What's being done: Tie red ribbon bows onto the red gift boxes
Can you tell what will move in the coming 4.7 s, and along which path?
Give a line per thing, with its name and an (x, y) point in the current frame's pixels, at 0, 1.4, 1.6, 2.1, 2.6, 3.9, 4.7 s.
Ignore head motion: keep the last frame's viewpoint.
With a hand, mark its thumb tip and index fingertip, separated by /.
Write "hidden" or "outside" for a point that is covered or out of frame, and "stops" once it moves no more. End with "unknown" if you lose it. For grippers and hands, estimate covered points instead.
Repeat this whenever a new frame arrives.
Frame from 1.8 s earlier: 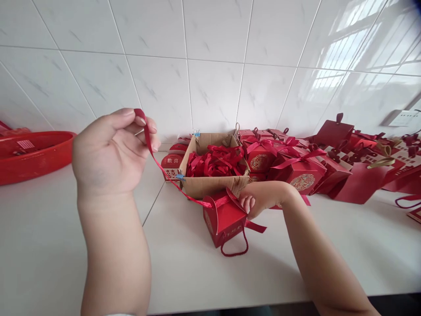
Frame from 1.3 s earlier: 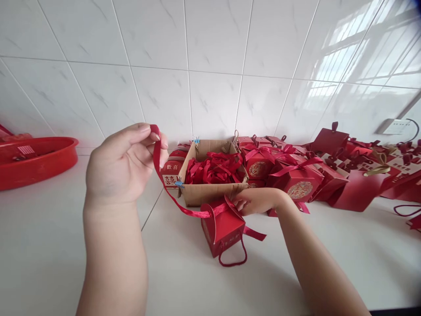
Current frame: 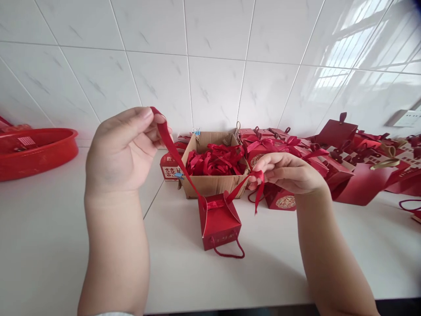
red gift box with red cord handle: (220, 222) (230, 230) stops
red satin ribbon: (212, 203) (230, 210) (231, 210) (234, 217) (234, 212) (231, 203) (230, 202)
left hand: (150, 114)/(159, 121) (187, 135)/(181, 129) (190, 132)/(186, 129) (202, 130)/(205, 118) (227, 134)/(216, 124) (206, 102)/(203, 109) (190, 97)/(189, 104)
right hand: (266, 174)/(258, 171) (317, 133)/(318, 134) (315, 131)/(312, 134) (311, 116)/(301, 134) (311, 113)/(297, 128) (299, 115)/(294, 127) (318, 112)/(311, 125)

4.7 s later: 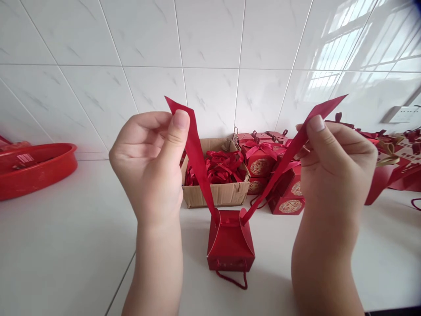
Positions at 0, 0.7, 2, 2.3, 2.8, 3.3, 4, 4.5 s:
red satin ribbon: (230, 219) (233, 217) (233, 214) (233, 214) (250, 175) (247, 174) (244, 167) (240, 176)
left hand: (183, 116)/(182, 123) (186, 117)/(183, 125) (197, 121)/(190, 124) (206, 123)/(198, 126) (266, 154)/(242, 162) (256, 160)/(233, 163) (239, 163)/(243, 177) (242, 169)/(230, 188)
right hand: (312, 122)/(305, 135) (319, 122)/(314, 134) (301, 125)/(300, 136) (301, 124)/(296, 133) (259, 155)/(248, 153) (258, 147)/(248, 163) (260, 156)/(249, 160) (247, 177)/(238, 185)

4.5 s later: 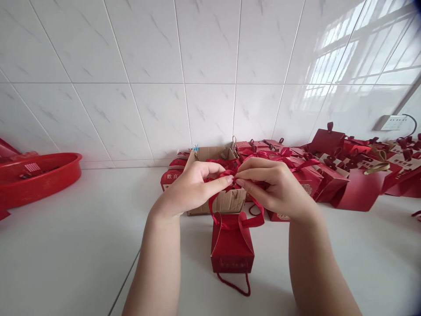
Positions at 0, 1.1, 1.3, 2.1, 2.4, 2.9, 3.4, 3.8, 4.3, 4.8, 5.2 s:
red gift box with red cord handle: (232, 245) (232, 245) (232, 245) (232, 245) (232, 245) (236, 244) (235, 245) (235, 246) (237, 253) stops
red satin ribbon: (236, 183) (237, 202) (233, 217) (234, 228) (234, 230) (236, 228) (235, 230) (235, 231) (242, 226) (234, 224) (234, 224)
left hand: (237, 176)/(227, 193) (194, 212)/(192, 191) (167, 230)/(167, 209) (151, 269)/(154, 254) (182, 245)/(181, 245) (224, 231)/(215, 229) (220, 228)/(198, 237) (220, 230)/(207, 237) (243, 214)/(238, 214) (221, 215)/(214, 220) (220, 222)/(210, 233)
right hand: (242, 184)/(234, 191) (285, 200)/(278, 202) (293, 213)/(287, 215) (309, 239)/(308, 243) (289, 230)/(285, 226) (240, 224)/(253, 228) (247, 220)/(266, 233) (258, 221)/(265, 233) (247, 223)/(241, 219) (239, 226)/(238, 228) (239, 224)/(238, 229)

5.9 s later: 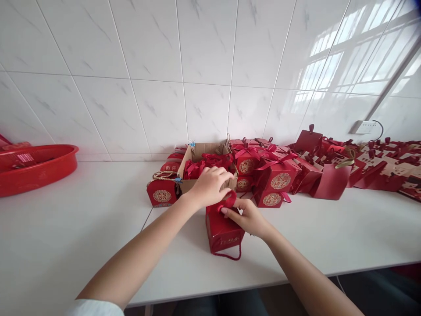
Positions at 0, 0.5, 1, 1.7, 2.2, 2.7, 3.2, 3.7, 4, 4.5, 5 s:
red gift box with red cord handle: (225, 228) (225, 229) (225, 229) (225, 231) (227, 231) (227, 232) (222, 233) (224, 238) stops
red satin ribbon: (227, 202) (226, 203) (225, 203) (224, 214) (226, 209) (226, 208) (224, 210) (226, 221) (226, 220) (224, 221) (224, 225)
left hand: (230, 188)/(234, 185) (221, 206)/(215, 211) (224, 210)/(220, 211) (221, 213)/(218, 215) (222, 210)/(221, 216) (219, 208)/(218, 202) (222, 215)/(221, 217) (219, 216)/(222, 218) (219, 213)/(221, 215) (218, 214)/(221, 214) (212, 214)/(221, 214)
right hand: (224, 210)/(225, 218) (223, 204)/(224, 208) (224, 204)/(238, 203) (221, 219)/(218, 210) (226, 209)/(225, 217) (228, 208)/(224, 218) (227, 211)/(220, 218) (238, 218)/(232, 204) (243, 216)/(234, 217) (233, 216)/(218, 210) (234, 220)/(221, 227)

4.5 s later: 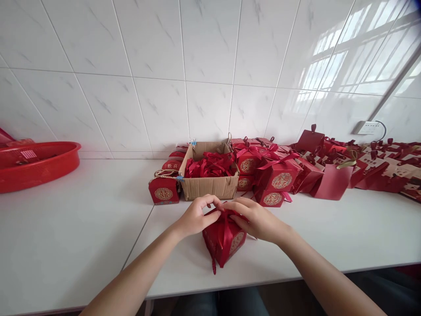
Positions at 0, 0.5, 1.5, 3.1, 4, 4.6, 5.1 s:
left hand: (219, 211)/(221, 212) (213, 212)/(222, 212) (212, 217)/(215, 217) (221, 213)/(211, 219) unknown
right hand: (234, 214)/(219, 207) (235, 218)/(222, 224) (233, 221)/(220, 227) (237, 216)/(226, 219) (245, 206)/(237, 213) (243, 210)/(243, 229) (242, 222)/(258, 234)

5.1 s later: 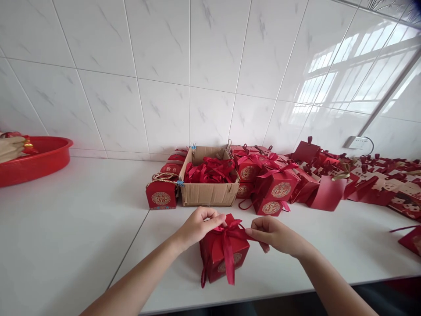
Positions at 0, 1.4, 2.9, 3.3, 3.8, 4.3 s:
red gift box with red cord handle: (224, 249) (225, 246) (227, 251) (249, 221) (251, 213) (252, 212)
red satin ribbon: (228, 231) (229, 227) (226, 233) (250, 207) (256, 202) (256, 201)
left hand: (228, 216)/(222, 231) (228, 224)/(217, 224) (222, 217)/(221, 225) (222, 210)/(221, 211) (217, 222)/(222, 214) (214, 226)/(223, 217)
right hand: (244, 232)/(260, 244) (247, 214)/(241, 214) (231, 233)/(235, 236) (252, 206)/(252, 208) (258, 224)/(254, 217) (258, 216)/(256, 217)

